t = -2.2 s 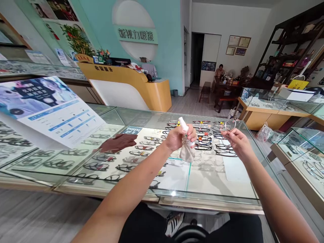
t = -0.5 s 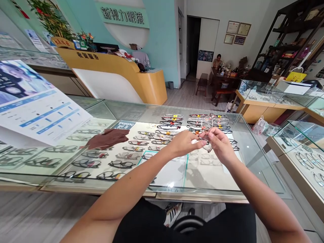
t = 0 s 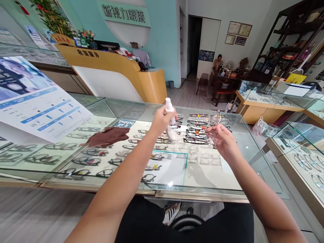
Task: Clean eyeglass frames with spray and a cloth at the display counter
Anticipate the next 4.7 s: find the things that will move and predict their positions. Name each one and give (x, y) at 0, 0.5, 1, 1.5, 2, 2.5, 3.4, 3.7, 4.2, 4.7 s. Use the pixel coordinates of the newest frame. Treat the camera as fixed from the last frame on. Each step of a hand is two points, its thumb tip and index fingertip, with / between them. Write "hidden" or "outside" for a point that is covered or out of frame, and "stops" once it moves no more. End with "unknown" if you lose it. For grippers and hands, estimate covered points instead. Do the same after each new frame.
small white spray bottle: (170, 111) (142, 112) (145, 114) stops
beige cleaning cloth: (171, 132) (155, 130) (145, 128) (141, 123) (190, 109) (199, 111) (218, 102) (223, 100) (207, 102) (206, 102)
round thin-rimmed eyeglasses: (214, 128) (215, 126) (214, 126) (215, 126) (222, 95) (222, 85) (247, 83) (251, 82) (228, 87) (220, 89)
left hand: (178, 112)/(174, 113) (147, 114)/(145, 113) (150, 116)/(147, 115) (133, 108)/(125, 97) (197, 87)/(188, 80) (204, 74)/(199, 82) (206, 115)/(218, 95) (208, 109)/(223, 105) (210, 83)/(199, 96) (212, 87)/(200, 98)
right hand: (216, 126)/(215, 131) (217, 125)/(217, 129) (216, 125)/(215, 130) (217, 125)/(216, 129) (226, 94)/(222, 102) (227, 84)/(223, 97) (252, 74)/(244, 79) (258, 73)/(250, 79) (230, 79)/(225, 86) (218, 83)/(218, 90)

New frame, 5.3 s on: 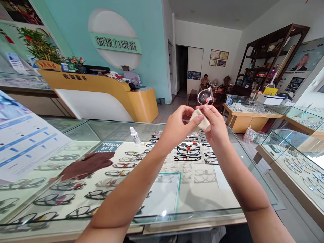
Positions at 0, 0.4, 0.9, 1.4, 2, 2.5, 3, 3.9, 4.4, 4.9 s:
beige cleaning cloth: (200, 120) (199, 120) (197, 121) (199, 122) (204, 121) (198, 123) (192, 116) (186, 114) stops
round thin-rimmed eyeglasses: (205, 103) (202, 102) (199, 101) (205, 102) (207, 101) (202, 102) (208, 107) (198, 124) (195, 120) (197, 123)
left hand: (205, 115)/(196, 114) (211, 118)/(201, 118) (209, 123)/(201, 124) (211, 115)/(205, 117) (215, 120)/(209, 120) (201, 109)/(198, 123) (183, 95)/(195, 105) (199, 111)/(191, 110) (188, 103)/(189, 113) (199, 116)/(191, 111)
right hand: (201, 103)/(201, 108) (200, 105)/(199, 108) (200, 105)/(197, 109) (206, 106)/(192, 108) (208, 105)/(202, 109) (201, 109)/(193, 108) (210, 102)/(203, 109) (194, 116)/(193, 126) (193, 115)/(193, 129) (194, 114)/(192, 130)

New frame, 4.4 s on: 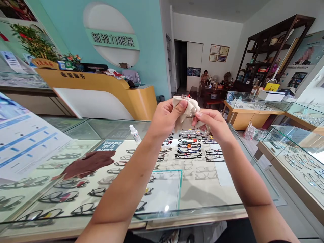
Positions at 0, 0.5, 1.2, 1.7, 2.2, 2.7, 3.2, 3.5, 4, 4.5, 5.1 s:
beige cleaning cloth: (187, 113) (185, 111) (186, 114) (185, 113) (185, 112) (183, 113) (184, 112) (188, 111) (180, 110) (181, 106) (166, 118)
round thin-rimmed eyeglasses: (195, 117) (197, 120) (196, 116) (194, 122) (198, 123) (195, 116) (195, 124) (199, 120) (192, 121) (206, 101) (205, 103)
left hand: (188, 99)/(189, 110) (199, 112)/(191, 108) (189, 108)/(188, 114) (198, 105)/(187, 114) (197, 117)/(190, 111) (187, 99)/(185, 113) (192, 97)/(187, 109) (193, 105)/(191, 106) (179, 88)/(184, 104) (169, 87)/(177, 92) (177, 95)/(169, 97)
right hand: (193, 111)/(193, 126) (195, 111)/(192, 128) (196, 114)/(196, 128) (192, 117)/(190, 131) (193, 118)/(195, 128) (193, 118)/(192, 129) (189, 116)/(187, 126) (197, 113)/(195, 124) (186, 118)/(185, 128) (209, 99)/(202, 108) (208, 99)/(203, 111)

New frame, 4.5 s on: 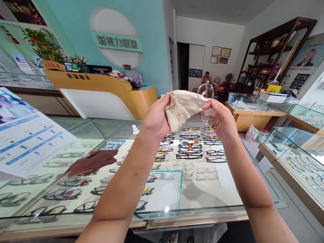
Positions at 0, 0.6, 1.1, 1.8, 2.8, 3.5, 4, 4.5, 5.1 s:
beige cleaning cloth: (182, 107) (168, 118) (171, 122) (175, 124) (178, 110) (177, 110) (164, 104) (159, 102) (162, 105)
round thin-rimmed eyeglasses: (207, 102) (206, 104) (204, 106) (204, 106) (202, 112) (203, 115) (197, 100) (192, 95) (194, 97)
left hand: (171, 89)/(179, 93) (179, 96)/(171, 98) (175, 96)/(178, 105) (181, 104)/(175, 120) (199, 118)/(191, 93) (201, 120)/(191, 96) (193, 111)/(173, 91) (189, 106)/(166, 92) (189, 111)/(169, 91)
right hand: (210, 100)/(203, 109) (209, 100)/(204, 112) (207, 102)/(203, 114) (206, 104)/(203, 115) (204, 110)/(202, 123) (206, 114)/(209, 127) (221, 102)/(216, 96) (209, 109)/(215, 91) (209, 108)/(215, 97)

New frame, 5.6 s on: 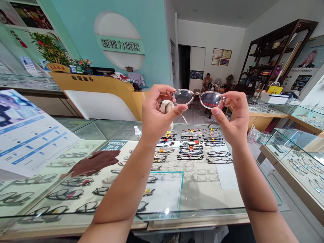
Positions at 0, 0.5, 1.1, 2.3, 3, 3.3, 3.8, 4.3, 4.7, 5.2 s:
left hand: (189, 108)/(175, 93) (190, 105)/(174, 89) (189, 104)/(169, 88) (189, 101)/(175, 90) (190, 101)/(174, 89) (189, 103)/(171, 90) (191, 103)/(170, 89) (192, 105)/(170, 90) (191, 105)/(170, 90) (189, 101)/(173, 90)
right hand: (212, 109)/(218, 95) (211, 107)/(217, 97) (209, 106)/(213, 96) (212, 105)/(217, 94) (211, 105)/(216, 95) (211, 106)/(214, 94) (211, 106)/(213, 93) (210, 106)/(211, 94) (209, 106)/(210, 95) (212, 105)/(214, 91)

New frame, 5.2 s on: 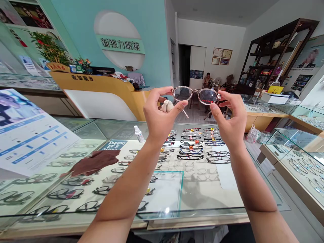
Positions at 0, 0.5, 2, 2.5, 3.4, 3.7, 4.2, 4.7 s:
beige cleaning cloth: (167, 107) (167, 107) (166, 111) (168, 113) (168, 112) (168, 112) (171, 112) (173, 111)
left hand: (189, 100)/(173, 90) (187, 101)/(173, 90) (188, 104)/(161, 81) (191, 108)/(164, 88) (189, 107)/(166, 85) (190, 109)/(168, 86) (193, 110)/(170, 85) (195, 112)/(173, 84)
right hand: (212, 104)/(214, 91) (212, 104)/(214, 92) (216, 106)/(218, 87) (225, 99)/(218, 91) stops

